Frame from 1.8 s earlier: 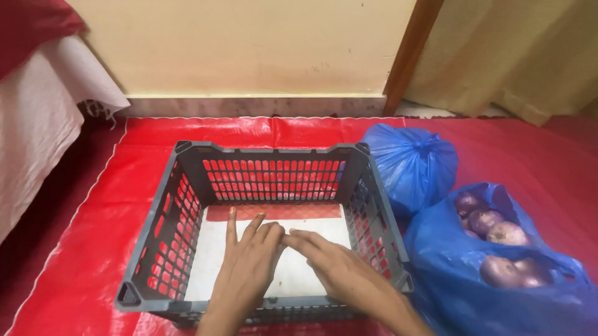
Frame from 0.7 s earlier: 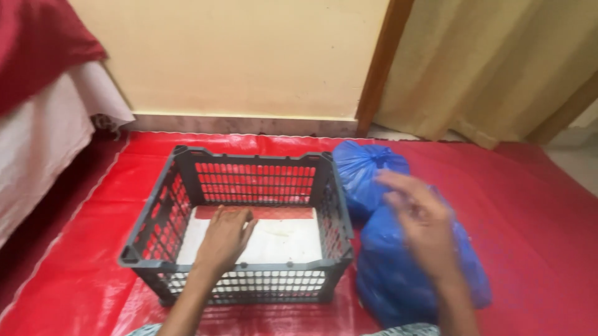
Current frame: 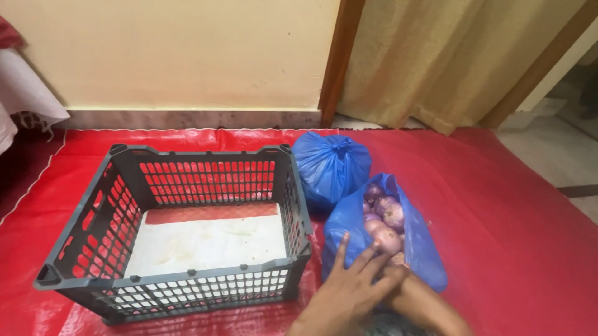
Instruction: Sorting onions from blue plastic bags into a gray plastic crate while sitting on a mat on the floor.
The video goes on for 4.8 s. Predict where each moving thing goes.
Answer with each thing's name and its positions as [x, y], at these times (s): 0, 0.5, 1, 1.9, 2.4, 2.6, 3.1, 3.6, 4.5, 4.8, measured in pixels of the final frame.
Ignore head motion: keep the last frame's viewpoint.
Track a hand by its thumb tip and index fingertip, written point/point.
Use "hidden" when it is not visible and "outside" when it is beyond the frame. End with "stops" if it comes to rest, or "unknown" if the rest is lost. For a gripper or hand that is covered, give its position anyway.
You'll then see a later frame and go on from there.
open blue plastic bag of onions: [383, 238] [380, 244] [378, 242] [371, 240] stops
smooth pinkish onion: [387, 241] [387, 241] [377, 236] [377, 222] [329, 201] [272, 191] [251, 249] [244, 257] stops
left hand: [372, 312]/[401, 268] [349, 297]/[352, 295] [338, 302]/[341, 292] [332, 306]/[339, 290] [361, 321]/[368, 268] [349, 312]/[367, 274] outside/[387, 318] outside/[365, 328] [346, 286]/[349, 279] [344, 292]/[346, 283]
right hand: [371, 289]/[362, 275] [409, 264]/[413, 258] [372, 252]/[368, 224] [384, 211]/[376, 204] [349, 204]/[340, 185] [284, 203]/[283, 182] [267, 264]/[271, 266] [267, 262]/[252, 263] [365, 256]/[357, 235] [358, 263]/[347, 227]

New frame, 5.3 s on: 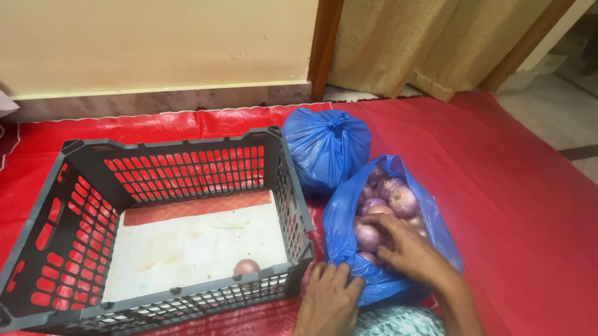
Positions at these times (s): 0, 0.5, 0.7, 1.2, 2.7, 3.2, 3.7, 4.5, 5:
pale purple onion: [368, 236] [382, 224] [401, 218] [409, 224] [247, 220] [220, 260] [211, 276] [218, 271] [218, 271]
left hand: [352, 299]/[357, 282] [355, 297]/[359, 280] [353, 301]/[358, 281] [402, 299]/[386, 245] [260, 231]/[256, 217] [215, 276]/[224, 269] [213, 282]/[228, 258] [389, 232]/[388, 213] [393, 220]/[384, 201]
right hand: [374, 248]/[363, 218] [380, 247]/[377, 211] [395, 229]/[393, 199] [418, 199]/[397, 207] [407, 210]/[402, 196] [401, 214]/[397, 200] [399, 214]/[395, 198] [412, 218]/[401, 203] [417, 216]/[407, 205]

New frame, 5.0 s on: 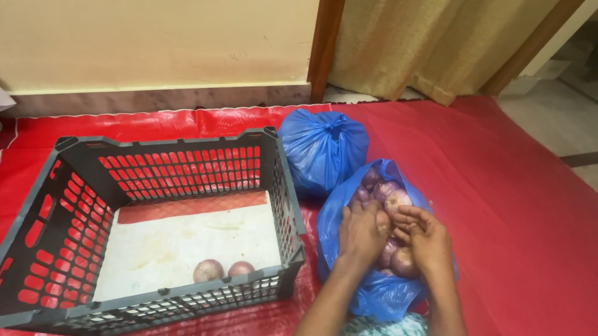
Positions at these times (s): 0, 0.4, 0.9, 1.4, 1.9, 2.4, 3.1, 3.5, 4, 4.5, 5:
large copper-pink onion: [377, 221] [381, 215] [369, 226] [378, 223] [335, 167] [220, 233] [174, 278] [165, 277] stops
purple and cream onion: [398, 203] [398, 203] [398, 203] [398, 203] [398, 203] [357, 220] [365, 220] [382, 208] [382, 217] [371, 214] [366, 217]
left hand: [385, 225]/[377, 205] [359, 210]/[368, 201] [354, 201]/[379, 216] [356, 203]/[378, 204] [353, 168]/[342, 158] [230, 238]/[229, 221] [187, 254]/[194, 237] [202, 237]/[204, 215] [395, 250]/[374, 217] [381, 233]/[363, 203] [379, 226]/[365, 202]
right hand: [410, 220]/[400, 209] [410, 221]/[401, 207] [406, 216]/[395, 206] [369, 243]/[371, 200] [410, 220]/[409, 195] [360, 224]/[361, 207] [366, 238]/[363, 206] [372, 224]/[382, 193] [391, 197]/[383, 193] [412, 194]/[384, 187] [386, 200]/[371, 200]

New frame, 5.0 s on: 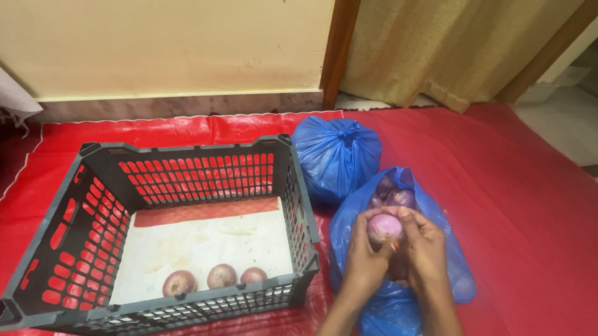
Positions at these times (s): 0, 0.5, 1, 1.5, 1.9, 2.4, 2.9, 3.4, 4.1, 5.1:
purple and cream onion: [384, 230] [380, 241] [349, 222] [199, 209] [136, 265] [144, 293] stops
brownish red onion: [420, 272] [420, 272] [420, 272] [420, 272] [413, 268] [419, 239] [404, 243] [393, 231] [322, 190] [194, 252]
left hand: [396, 238]/[381, 212] [398, 251]/[379, 223] [349, 191]/[356, 198] [204, 182]/[210, 199] [164, 256]/[156, 271] [166, 288]/[160, 284] [330, 209]/[335, 199] [395, 236]/[387, 213] [342, 186]/[341, 179] [195, 265]/[205, 238]
right hand: [402, 211]/[387, 210] [417, 221]/[415, 217] [417, 231]/[413, 217] [429, 240]/[419, 235] [398, 277]/[408, 248] [409, 243]/[413, 221] [412, 218]/[400, 224] [420, 226]/[409, 203] [434, 240]/[422, 212] [419, 257]/[434, 240]

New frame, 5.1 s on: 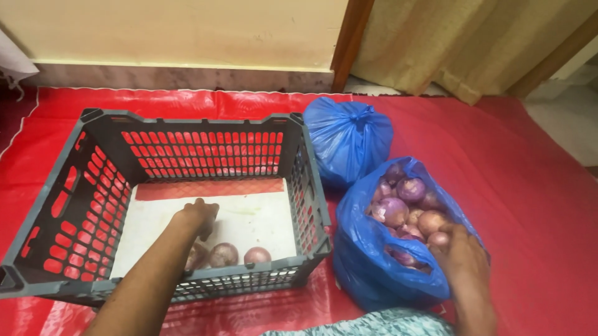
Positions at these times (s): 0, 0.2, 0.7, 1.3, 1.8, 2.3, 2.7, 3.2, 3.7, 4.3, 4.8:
brownish red onion: [203, 227] [201, 228] [207, 228] [215, 235] stops
small pale pink onion: [439, 242] [438, 242] [440, 241] [420, 219] [413, 218] [394, 202] [241, 179] [190, 222] [188, 231] [186, 231] [182, 237]
left hand: [202, 240]/[212, 214] [200, 242]/[211, 216] [205, 238]/[210, 212] [398, 221]/[402, 201] [415, 233]/[403, 206] [400, 213]/[392, 184] [247, 184]/[241, 176] [189, 225]/[193, 217] [186, 231]/[188, 224] [190, 210]/[190, 222] [219, 174]/[220, 161]
right hand: [430, 245]/[447, 228] [430, 244]/[447, 229] [429, 245]/[446, 227] [410, 216]/[409, 216] [435, 216]/[414, 195] [455, 215]/[449, 203] [445, 224]/[438, 212] [454, 239]/[453, 215] [420, 225]/[447, 205] [412, 225]/[439, 204] [417, 219]/[433, 196]

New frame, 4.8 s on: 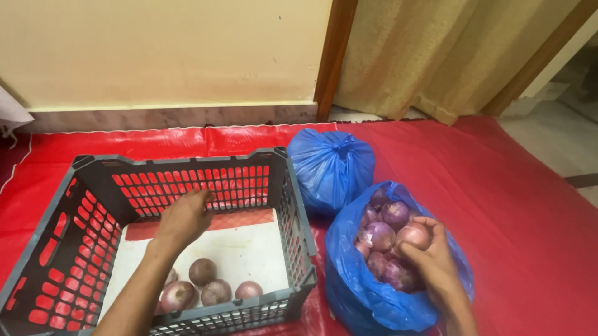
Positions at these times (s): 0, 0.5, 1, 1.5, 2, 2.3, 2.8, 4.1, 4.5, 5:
orange-pink onion: [414, 237] [415, 241] [399, 243] [390, 236] [389, 236] [386, 234] [284, 191] [181, 261] stops
deep purple onion: [400, 273] [400, 273] [400, 273] [400, 273] [400, 273] [400, 273] [400, 273] [401, 274] [413, 248] [404, 243]
left hand: [208, 210]/[210, 197] [405, 244]/[383, 221] [394, 228]/[400, 221] [367, 216]/[379, 212] [372, 217]/[384, 212] [370, 213]/[377, 207] [296, 191]/[285, 182] [235, 193]/[232, 173] [399, 248]/[382, 220] [410, 256]/[393, 231]
right hand: [403, 244]/[417, 219] [403, 239]/[408, 226] [420, 226]/[414, 216] [414, 227]/[393, 211] [416, 224]/[394, 215] [405, 237]/[400, 228] [430, 256]/[422, 246] [397, 285]/[406, 256] [402, 262]/[413, 241] [428, 238]/[413, 237]

